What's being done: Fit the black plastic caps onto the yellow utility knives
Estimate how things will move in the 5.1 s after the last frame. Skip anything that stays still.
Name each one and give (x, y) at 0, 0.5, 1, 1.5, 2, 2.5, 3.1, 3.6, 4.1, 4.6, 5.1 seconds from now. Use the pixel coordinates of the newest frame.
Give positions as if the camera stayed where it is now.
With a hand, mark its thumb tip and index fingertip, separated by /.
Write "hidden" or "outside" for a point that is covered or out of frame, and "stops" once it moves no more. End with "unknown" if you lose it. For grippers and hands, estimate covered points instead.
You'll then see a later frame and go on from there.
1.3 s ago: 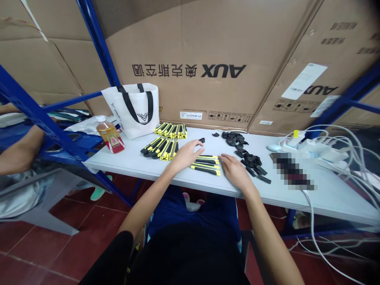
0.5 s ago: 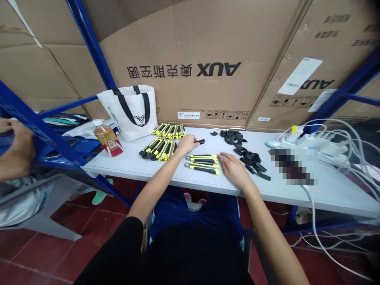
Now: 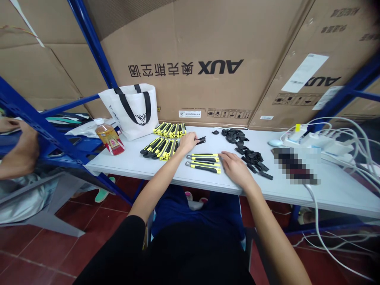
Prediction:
yellow and black utility knife: (203, 156) (204, 155) (204, 154) (196, 150) (198, 154) (198, 153) (199, 153) stops
dark knife blade strip: (198, 142) (213, 155) (227, 149) (221, 151) (215, 155) (214, 154) hidden hidden hidden hidden hidden
dark knife blade strip: hidden hidden hidden hidden hidden hidden hidden hidden (199, 142) (207, 150) (218, 152)
left hand: (199, 141)/(197, 141) (213, 156)/(212, 158) (209, 160)/(207, 153) (198, 159)/(197, 149) (200, 161)/(201, 151) (201, 161)/(201, 150) (202, 158)/(201, 152) (199, 144)/(200, 144) (197, 142)/(196, 141) (204, 150)/(202, 152) (208, 172)/(206, 163)
right hand: (225, 161)/(218, 155) (218, 159)/(218, 153) (235, 147)/(240, 154) (231, 150)/(234, 155) (219, 156)/(221, 158) (219, 153)/(220, 155) (228, 150)/(228, 149) (226, 158)/(222, 156) (226, 159)/(222, 153) (219, 157)/(219, 148) (227, 152)/(227, 154)

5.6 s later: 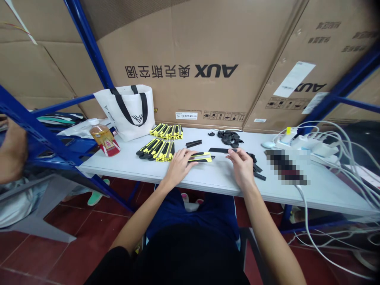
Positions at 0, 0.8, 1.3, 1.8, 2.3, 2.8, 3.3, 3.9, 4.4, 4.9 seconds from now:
yellow and black utility knife: (195, 158) (194, 160) (196, 167) stops
dark knife blade strip: (220, 150) (211, 158) (214, 168) stops
left hand: (197, 162)/(197, 153) (196, 162)/(197, 153) (199, 169)/(202, 162) (200, 168)/(203, 166) (181, 157)/(190, 152) (191, 161)/(196, 152) (186, 155)/(185, 149) (175, 163)/(183, 151) stops
right hand: (228, 150)/(231, 156) (216, 158)/(217, 159) (217, 158)/(216, 157) (222, 157)/(220, 155) (223, 162)/(219, 159) stops

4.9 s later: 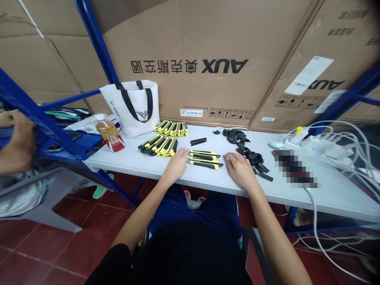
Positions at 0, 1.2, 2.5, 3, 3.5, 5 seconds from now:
left hand: (180, 161)/(189, 150) (180, 161)/(189, 150) (180, 161)/(189, 150) (180, 161)/(189, 150) (180, 161)/(189, 150) (193, 154)/(201, 150)

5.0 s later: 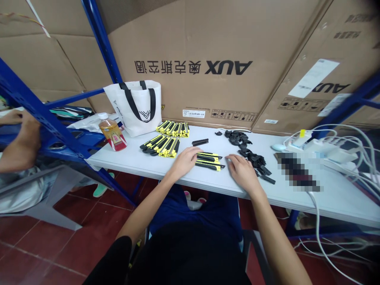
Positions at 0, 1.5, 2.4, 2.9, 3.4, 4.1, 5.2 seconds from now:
yellow and black utility knife: (204, 154) (197, 151) (197, 153) (197, 153) (199, 153) stops
curved black plastic cap: (218, 133) (218, 134) (224, 145) stops
small black plastic piece: hidden hidden hidden (246, 169) (237, 163) (219, 155) (219, 157)
left hand: (195, 155)/(204, 151) (199, 158)/(204, 153) (199, 159)/(204, 154) (200, 160)/(204, 155) (201, 161)/(207, 156) stops
right hand: (231, 162)/(226, 158) (217, 139)/(216, 136) (256, 164)/(255, 161) (248, 171)/(250, 172) (236, 165)/(238, 164) (222, 156)/(225, 156) (223, 156)/(224, 158)

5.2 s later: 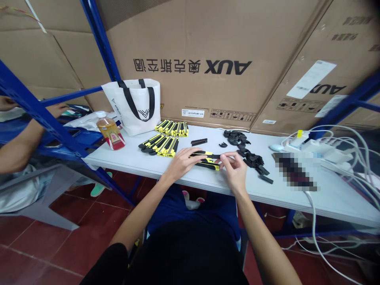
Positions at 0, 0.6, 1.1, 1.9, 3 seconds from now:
yellow and black utility knife: (199, 154) (201, 158) (203, 159) (211, 153) (208, 156)
left hand: (200, 161)/(207, 157) (200, 166)/(210, 161) (202, 166)/(212, 161) (198, 156)/(202, 150) (204, 170)/(204, 167)
right hand: (221, 156)/(222, 158) (214, 164)/(212, 161) (214, 163)/(214, 162) (227, 154)/(224, 152) (264, 181)/(264, 180)

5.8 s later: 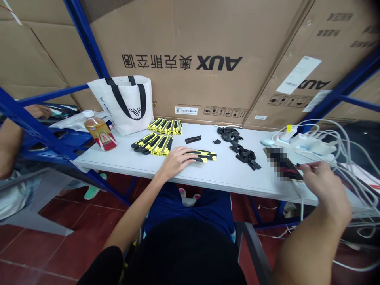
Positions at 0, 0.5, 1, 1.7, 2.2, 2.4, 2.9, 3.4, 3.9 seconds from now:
long black plastic piece: hidden (291, 170) (253, 152) (215, 156) (212, 157) stops

